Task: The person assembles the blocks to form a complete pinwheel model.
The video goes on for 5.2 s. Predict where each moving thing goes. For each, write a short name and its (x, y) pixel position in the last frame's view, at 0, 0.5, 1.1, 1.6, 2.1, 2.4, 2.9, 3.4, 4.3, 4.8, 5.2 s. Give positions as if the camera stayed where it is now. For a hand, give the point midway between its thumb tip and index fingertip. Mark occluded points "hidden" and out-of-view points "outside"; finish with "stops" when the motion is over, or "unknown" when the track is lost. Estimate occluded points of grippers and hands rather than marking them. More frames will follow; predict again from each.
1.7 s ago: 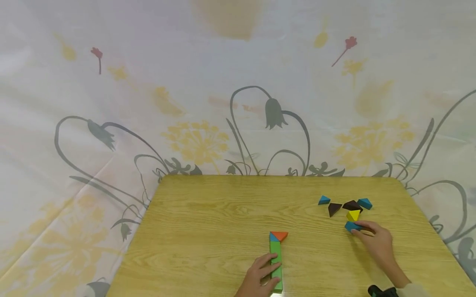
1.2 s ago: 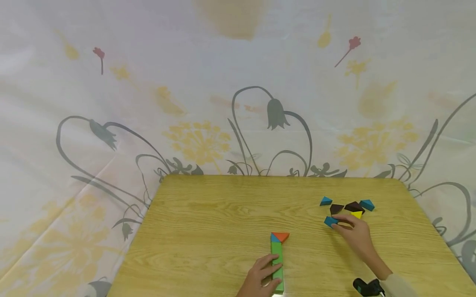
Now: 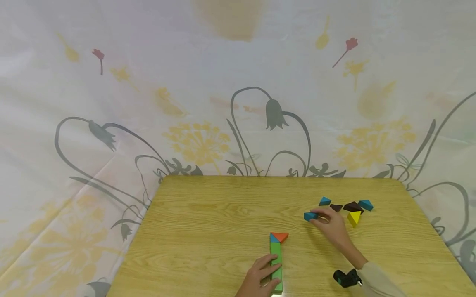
small blue triangular block: (309, 216) (300, 217) (286, 219) (276, 223) (276, 226) (276, 228) stops
right hand: (312, 215) (302, 215) (288, 217) (278, 220) (278, 222) (277, 223) (276, 228) (275, 229) (283, 224) (300, 218) (315, 211)

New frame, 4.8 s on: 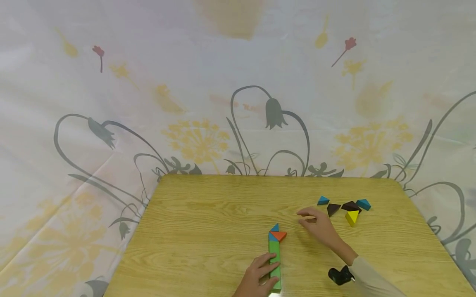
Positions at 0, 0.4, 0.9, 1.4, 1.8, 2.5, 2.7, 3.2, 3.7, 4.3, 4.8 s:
dark brown triangular block: (333, 209) (333, 209) (333, 207) (333, 208) (327, 211) (332, 216) (332, 216) (329, 216) (320, 217) (304, 213) (294, 212)
right hand: (298, 217) (313, 210) (329, 206) (329, 207) (327, 209) (327, 213) (329, 215) (330, 216) (322, 214) (306, 210) (297, 209)

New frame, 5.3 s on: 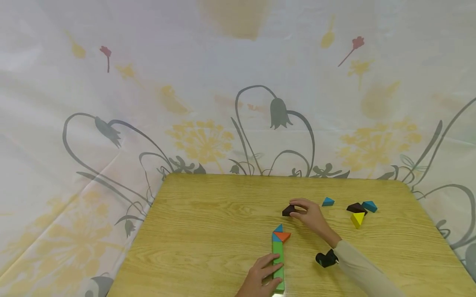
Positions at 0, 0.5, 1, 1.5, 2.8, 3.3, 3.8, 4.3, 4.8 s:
dark brown triangular block: (289, 210) (279, 214) (275, 217) (275, 220) stops
right hand: (291, 207) (281, 210) (276, 213) (275, 214) (274, 220) (276, 216) (291, 210) (317, 204) (326, 199)

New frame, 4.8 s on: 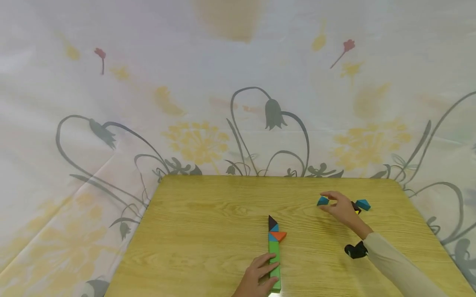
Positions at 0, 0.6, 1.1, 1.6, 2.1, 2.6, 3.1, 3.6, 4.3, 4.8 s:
small blue triangular block: (323, 200) (322, 200) (311, 204) (303, 209) (301, 211) (301, 210) (297, 211) (284, 210) (268, 214) (259, 216)
right hand: (321, 198) (317, 197) (310, 202) (301, 208) (298, 209) (297, 209) (296, 211) (283, 210) (268, 213) (259, 217)

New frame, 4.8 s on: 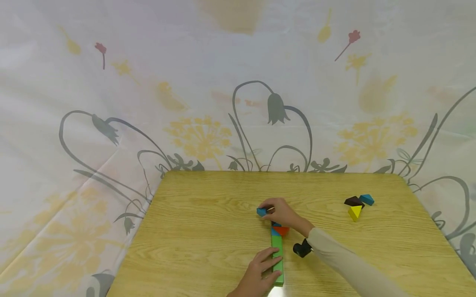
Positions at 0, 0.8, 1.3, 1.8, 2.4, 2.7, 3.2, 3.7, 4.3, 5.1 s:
small blue triangular block: (262, 211) (258, 218) (261, 219) (265, 220) stops
right hand: (262, 213) (258, 216) (260, 217) (264, 217) (266, 217) (266, 217) (267, 217) (268, 213) (291, 199) (338, 196)

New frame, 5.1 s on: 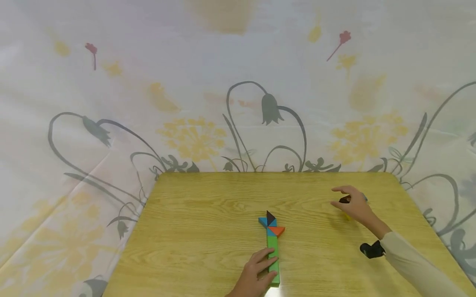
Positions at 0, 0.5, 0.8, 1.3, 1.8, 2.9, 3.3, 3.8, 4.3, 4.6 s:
dark brown triangular block: (345, 200) (345, 200) (350, 198) (349, 198) (341, 191) (315, 195) (305, 195) (293, 198) (281, 199) (274, 201)
right hand: (332, 195) (344, 194) (344, 196) (344, 195) (336, 191) (309, 195) (300, 196) (288, 198) (276, 199) (269, 202)

